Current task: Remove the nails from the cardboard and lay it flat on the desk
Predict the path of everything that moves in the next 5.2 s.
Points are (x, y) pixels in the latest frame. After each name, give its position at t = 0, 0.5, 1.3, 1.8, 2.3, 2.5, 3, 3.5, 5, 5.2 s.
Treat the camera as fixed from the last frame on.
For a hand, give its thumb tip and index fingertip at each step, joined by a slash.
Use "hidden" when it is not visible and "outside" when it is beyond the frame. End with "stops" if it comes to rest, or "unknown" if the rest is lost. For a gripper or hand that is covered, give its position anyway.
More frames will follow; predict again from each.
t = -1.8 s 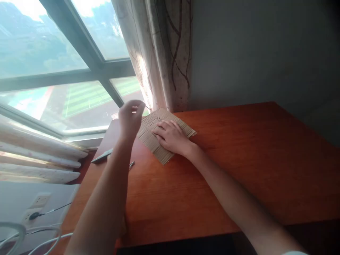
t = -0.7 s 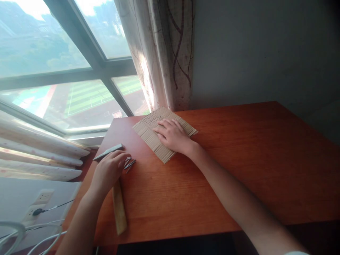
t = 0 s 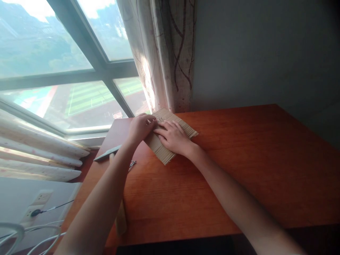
small steel nail: (158, 120) (151, 108) (129, 162) (131, 162) (131, 162) (131, 164) hidden hidden hidden hidden
small steel nail: (162, 119) (162, 119) (162, 119) (162, 119) (162, 119) (162, 119) (162, 119) (162, 119) (132, 161) (132, 161)
left hand: (154, 121)/(156, 121) (146, 105)/(147, 106) (127, 163)/(127, 162) (130, 164)/(128, 163) (131, 163)/(129, 163) (128, 161)/(126, 161) (140, 142)/(140, 142) (160, 117)/(161, 119) (129, 163)/(130, 163) (130, 163)/(131, 163)

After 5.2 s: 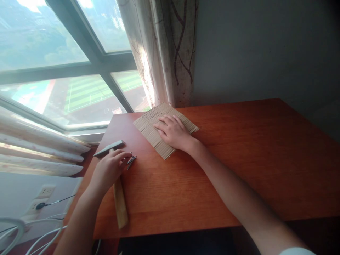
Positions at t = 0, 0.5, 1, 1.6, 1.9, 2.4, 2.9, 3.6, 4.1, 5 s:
corrugated cardboard sheet: (165, 129) (166, 129) (165, 129) (165, 129) (158, 130) (141, 128) stops
left hand: (129, 158)/(130, 158) (132, 159)/(131, 159) (131, 158)/(130, 156) (175, 174)/(178, 176) (199, 175)/(199, 173) (199, 167)/(199, 169) (198, 167)/(200, 168) (183, 156)/(186, 160) (184, 156)/(185, 163) (186, 160)/(188, 165)
right hand: (159, 131)/(154, 126) (159, 130)/(154, 126) (159, 131)/(154, 126) (159, 131)/(153, 126) (152, 132)/(147, 128) (134, 130)/(131, 125) (132, 129)/(129, 123) (176, 148)/(170, 150) (177, 150)/(170, 153) (178, 152)/(172, 155)

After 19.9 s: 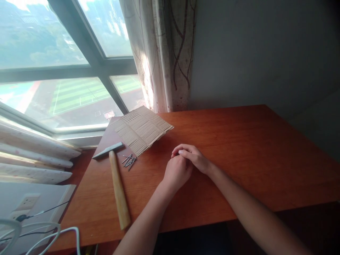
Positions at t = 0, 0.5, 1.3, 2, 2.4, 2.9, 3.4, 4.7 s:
left hand: (187, 162)/(189, 163) (188, 161)/(189, 163) (188, 164)/(189, 167) (189, 164)/(190, 169) (190, 165)/(192, 168) (190, 166)/(191, 170) (191, 166)/(190, 170) (190, 162)/(191, 155)
right hand: (179, 153)/(174, 155) (179, 153)/(174, 155) (179, 153)/(174, 157) (179, 155)/(173, 159) (178, 154)/(173, 157) (182, 157)/(174, 157) (184, 159)/(175, 159) (181, 155)/(175, 151)

